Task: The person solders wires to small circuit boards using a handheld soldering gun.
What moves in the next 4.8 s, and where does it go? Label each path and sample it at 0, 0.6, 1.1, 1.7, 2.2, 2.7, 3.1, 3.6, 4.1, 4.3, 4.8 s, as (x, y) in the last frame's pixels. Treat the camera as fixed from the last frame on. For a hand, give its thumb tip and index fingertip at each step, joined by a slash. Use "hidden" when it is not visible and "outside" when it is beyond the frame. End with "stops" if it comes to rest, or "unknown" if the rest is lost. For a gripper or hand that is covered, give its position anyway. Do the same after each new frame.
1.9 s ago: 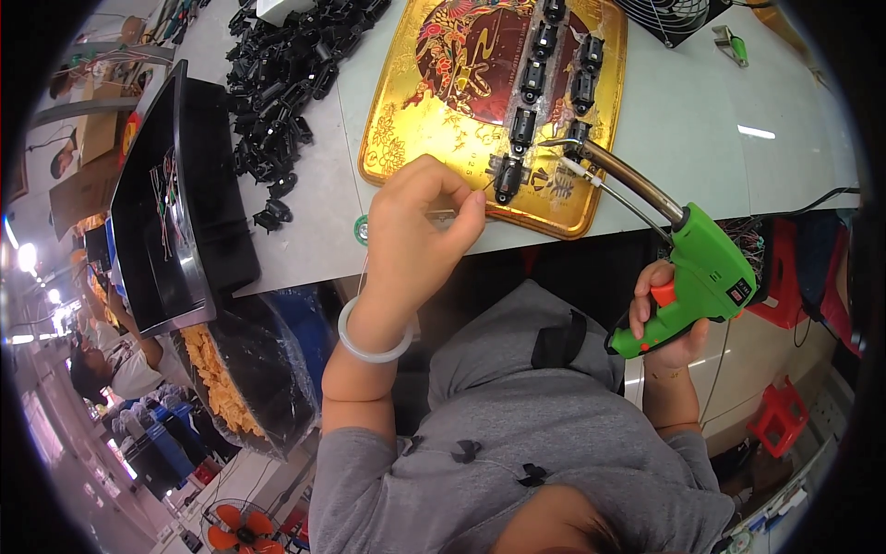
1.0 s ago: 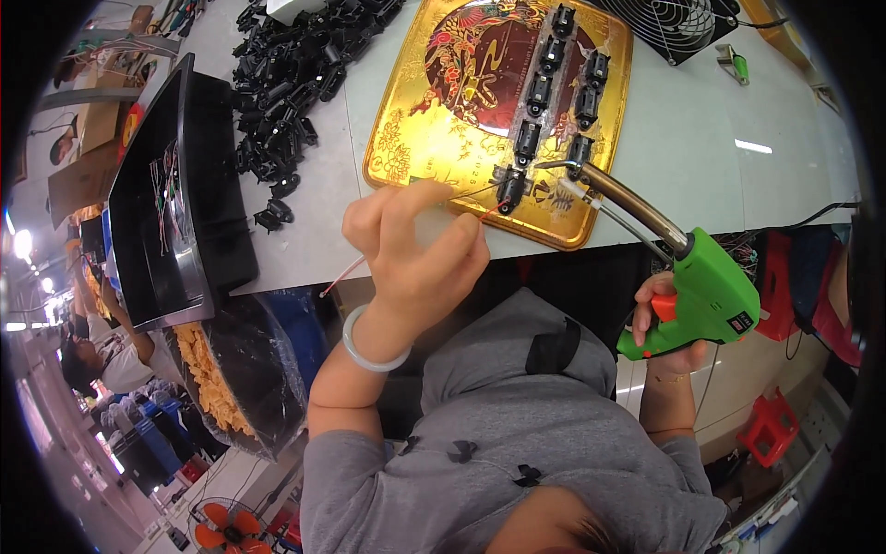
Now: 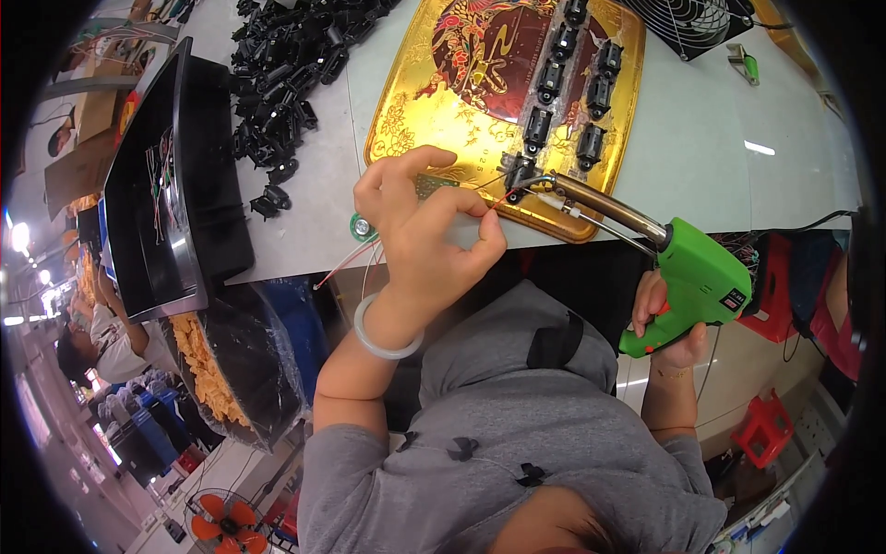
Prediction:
green soldering gun: (698, 271) (690, 281) (690, 295) (722, 274) (714, 148) (719, 146) (721, 146) (722, 146) (720, 143) (731, 155) (720, 134)
green circuit board with wires: hidden hidden (435, 186) (437, 187) (427, 172) (410, 216) (68, 206) hidden hidden hidden hidden
black plastic socket: (519, 177) (519, 177) (519, 177) (519, 177) (519, 177) (461, 197) hidden hidden hidden hidden hidden
right hand: (713, 331)/(652, 308) (695, 338)/(647, 318) (680, 358)/(636, 315) (719, 348)/(665, 273) (739, 239)/(650, 150) (737, 223)/(667, 151) (739, 215)/(680, 154) (736, 217)/(678, 159) (733, 209)/(673, 153) (736, 219)/(689, 150) (734, 206)/(674, 137)

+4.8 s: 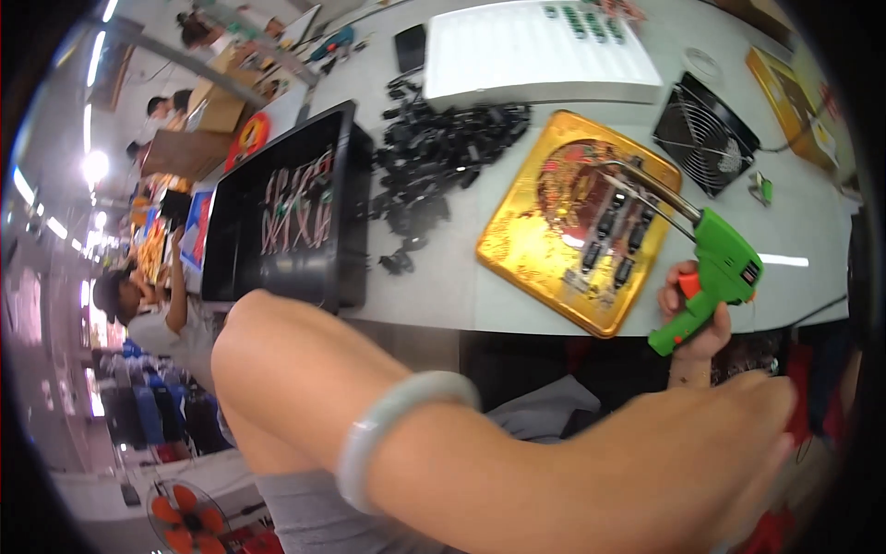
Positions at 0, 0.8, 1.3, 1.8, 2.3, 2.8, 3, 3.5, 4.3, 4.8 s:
green soldering gun: (721, 258) (691, 272) (695, 267) (726, 282) (656, 338) (636, 332) (648, 337) (645, 348) (663, 354) (678, 342)
green circuit board with wires: (551, 12) (550, 21) outside (518, 265) (577, 403) (564, 393) (549, 378) (555, 368) (553, 373) (566, 402)
left hand: (774, 498)/(747, 475) (548, 15)/(536, 16) outside (454, 271)/(436, 278) (512, 401)/(513, 413) (565, 408)/(559, 388) (549, 373)/(554, 382) (547, 359)/(556, 374) (547, 370)/(547, 386) (571, 420)/(564, 404)
right hand: (727, 310)/(689, 263) (701, 317)/(661, 274) (704, 313)/(663, 270) (700, 346)/(672, 277) (583, 411)/(601, 335) (578, 405)/(591, 335) (579, 405)/(598, 338) (572, 406)/(601, 348) (587, 396)/(615, 345) (596, 399)/(634, 333)

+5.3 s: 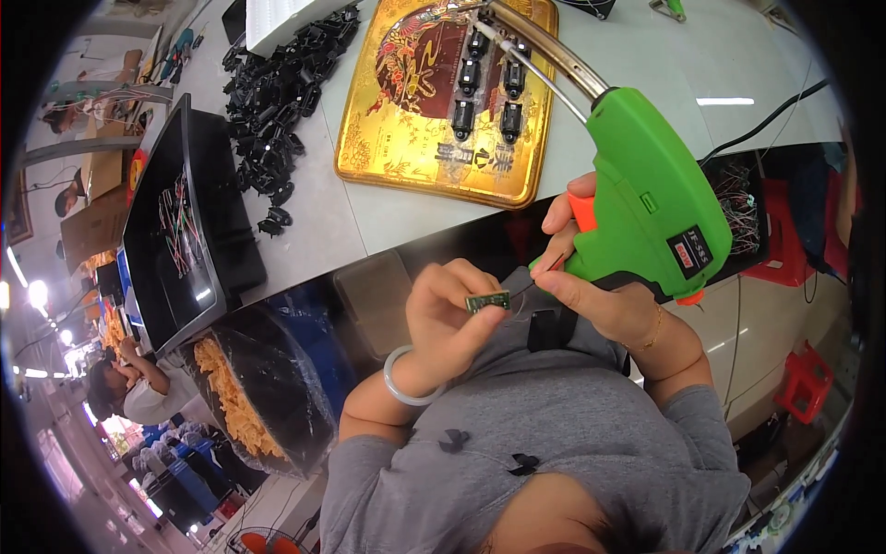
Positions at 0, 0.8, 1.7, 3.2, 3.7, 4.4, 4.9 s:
green soldering gun: (648, 187) (619, 186) (705, 183) (684, 182) (674, 192) (663, 191) (682, 197)
green circuit board with wires: (487, 301) (503, 297) (447, 236) (521, 255) (514, 277) (543, 269) (528, 269)
left hand: (504, 322)/(485, 300) (513, 292)/(508, 296) (485, 166)/(470, 188) (540, 265)/(533, 260) (557, 292)/(545, 272) (554, 279)/(545, 272) (550, 274)/(542, 272)
right hand: (539, 280)/(553, 191) (537, 274)/(541, 191) (649, 253)/(648, 173) (581, 261)/(608, 172) (575, 267)/(594, 186) (574, 266)/(582, 205) (576, 266)/(596, 191)

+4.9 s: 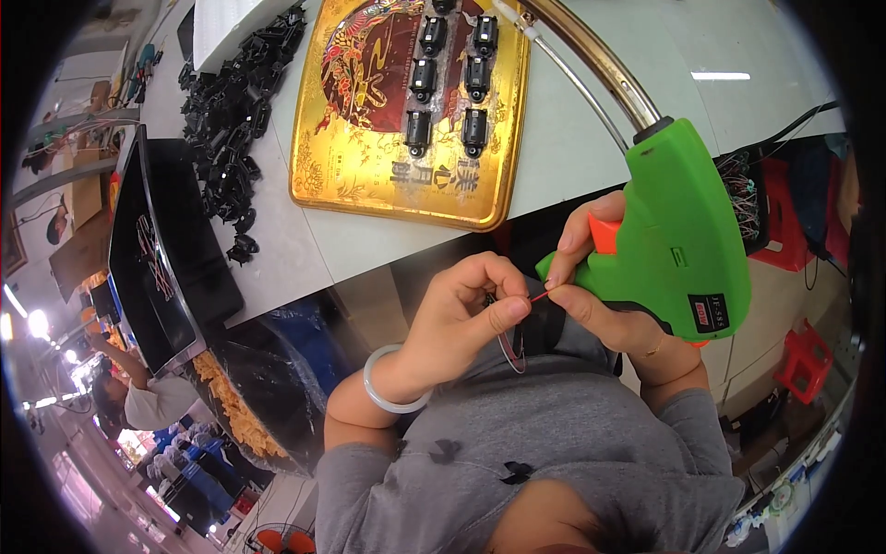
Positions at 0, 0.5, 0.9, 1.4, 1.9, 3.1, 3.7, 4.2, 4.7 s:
green soldering gun: (681, 222) (707, 203) (690, 226) (685, 216) (680, 209) (692, 223) (671, 227) (669, 225) (689, 217)
green circuit board with wires: (498, 305) (419, 275) (437, 246) (446, 228) (448, 227) (446, 227) (401, 179) (398, 173) (440, 219)
left hand: (523, 307)/(516, 303) (454, 201)/(448, 202) (445, 144)/(433, 149) (445, 144)/(437, 148) (446, 144)/(439, 148) (452, 149)/(440, 149) (435, 149)/(427, 152) (435, 149)/(430, 147) (449, 159)/(447, 146)
right hand: (553, 296)/(577, 216) (634, 275)/(635, 189) (667, 302)/(627, 225) (671, 281)/(634, 246) (666, 272)/(634, 249) (682, 286)/(630, 235) (678, 284)/(610, 233) (679, 292)/(615, 231) (696, 286)/(629, 229)

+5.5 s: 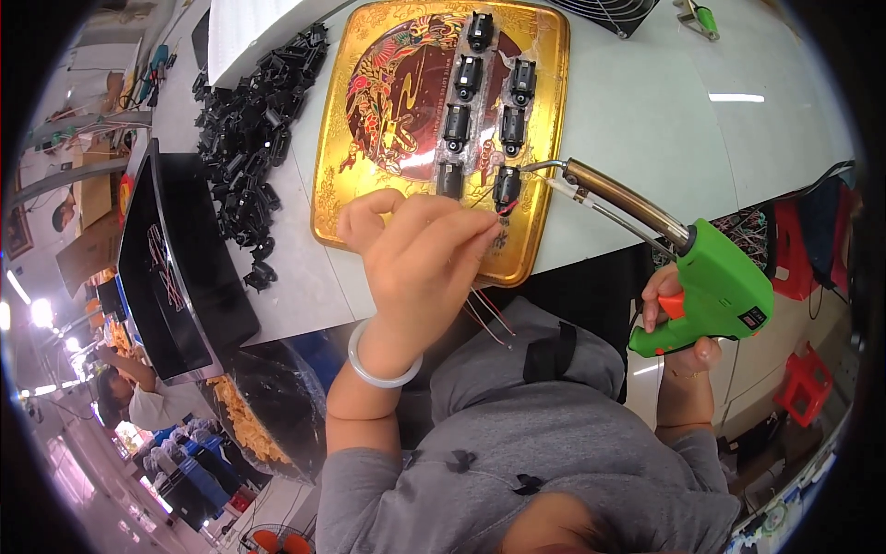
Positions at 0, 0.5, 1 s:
green soldering gun: (717, 280) (716, 281) (711, 263)
green circuit board with wires: (472, 288) (465, 276) (470, 265)
right hand: (710, 349)/(659, 282) (711, 351)/(658, 289) (718, 326)/(667, 292)

